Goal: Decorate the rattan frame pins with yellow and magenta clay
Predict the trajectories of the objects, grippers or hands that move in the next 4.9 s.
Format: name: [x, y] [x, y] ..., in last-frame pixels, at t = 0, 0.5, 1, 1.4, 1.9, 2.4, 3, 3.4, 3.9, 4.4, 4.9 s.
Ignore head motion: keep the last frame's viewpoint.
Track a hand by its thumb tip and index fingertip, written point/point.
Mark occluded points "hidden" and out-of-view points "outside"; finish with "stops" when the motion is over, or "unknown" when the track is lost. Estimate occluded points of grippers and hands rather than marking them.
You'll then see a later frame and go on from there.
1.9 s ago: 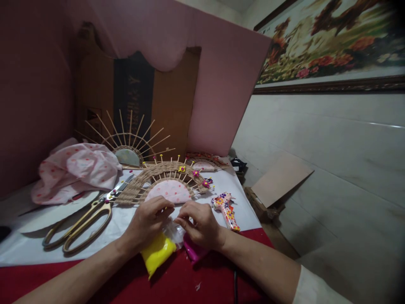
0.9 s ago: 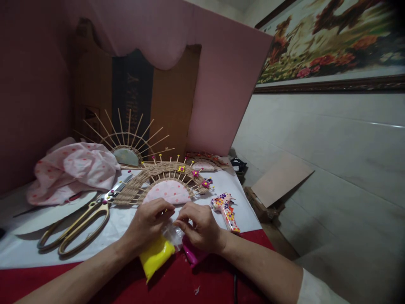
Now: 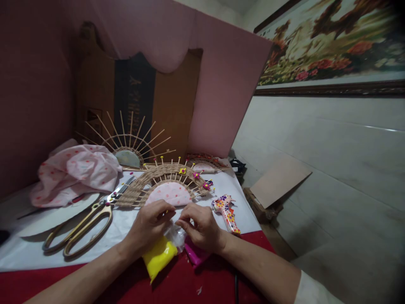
left hand: [173, 213]/[175, 216] [173, 213]/[175, 216] [173, 214]/[176, 217] [172, 214]/[174, 216] [172, 214]/[174, 216] [172, 212]/[174, 215] [171, 213]/[174, 216] [171, 213]/[174, 216] [171, 211]/[174, 214] [167, 202]/[169, 197] [165, 197]/[163, 213]
right hand: [179, 222]/[181, 225] [178, 224]/[181, 226] [178, 224]/[181, 226] [178, 224]/[181, 226] [178, 223]/[181, 226] [178, 224]/[180, 227] [178, 223]/[180, 226] [178, 223]/[180, 228] [178, 225]/[180, 229] [180, 221]/[182, 225] [185, 209]/[187, 215]

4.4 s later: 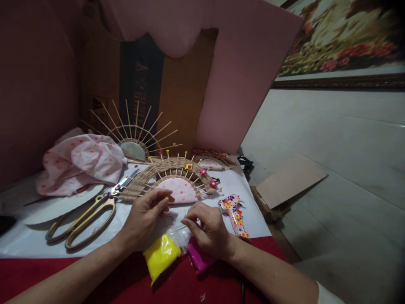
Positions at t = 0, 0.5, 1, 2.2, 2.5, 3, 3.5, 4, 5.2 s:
small yellow clay piece: [167, 198] [167, 202] hidden hidden [175, 198] [178, 204] [178, 205] [182, 207] [184, 207]
left hand: [171, 200]/[173, 194] [169, 195]/[166, 211] [171, 201]/[168, 212] [185, 192]/[184, 197] [178, 199]/[178, 204] [179, 205]/[180, 207] [180, 207]/[179, 202] [181, 209]/[184, 209] [180, 207]/[183, 211]
right hand: [184, 221]/[186, 225] [190, 210]/[192, 216] [178, 210]/[185, 218] [190, 207]/[185, 207] [187, 207]/[184, 208] [186, 212]/[181, 207] stops

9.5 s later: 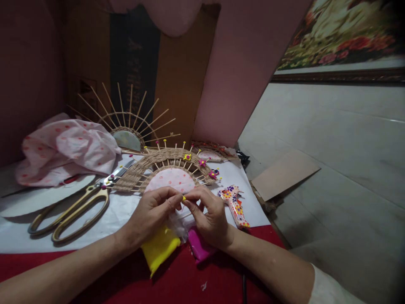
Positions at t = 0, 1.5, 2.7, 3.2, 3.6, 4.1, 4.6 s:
clear bag of yellow clay: [161, 247] [161, 247] [177, 196] [175, 196] [173, 204] [171, 206] [177, 192]
small yellow clay piece: [184, 198] [167, 183] hidden hidden hidden hidden hidden
left hand: [182, 196]/[182, 204] [173, 184]/[172, 180] [187, 204]/[183, 201] [185, 204]/[180, 202] [183, 207]/[180, 208] [183, 208]/[179, 210] [186, 205]/[182, 215]
right hand: [187, 202]/[185, 202] [180, 210]/[179, 214] [196, 191]/[191, 188] [194, 192]/[191, 193] [191, 195]/[191, 196] [187, 204]/[187, 203] [188, 203]/[185, 204]

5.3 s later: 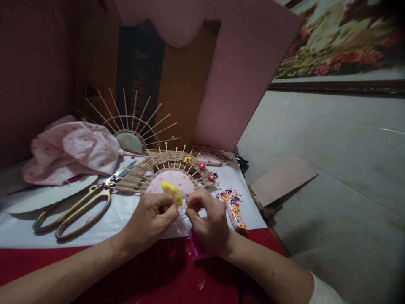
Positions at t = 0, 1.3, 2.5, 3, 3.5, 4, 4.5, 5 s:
clear bag of yellow clay: [173, 195] [173, 202] [171, 200] [172, 202] [172, 199] [171, 199] [172, 202] [173, 204]
left hand: [177, 206]/[167, 221] [179, 200]/[173, 193] [179, 193]/[173, 192] [182, 198]/[177, 195] [181, 195]/[173, 193] [179, 194]/[172, 192] [183, 199]/[175, 196] [184, 200]/[177, 197]
right hand: [191, 205]/[186, 206] [183, 203]/[182, 202] [187, 198]/[186, 199] [184, 203]/[188, 208] [185, 200]/[182, 196] [187, 199]/[182, 196] [183, 203]/[182, 205] [185, 205]/[189, 209]

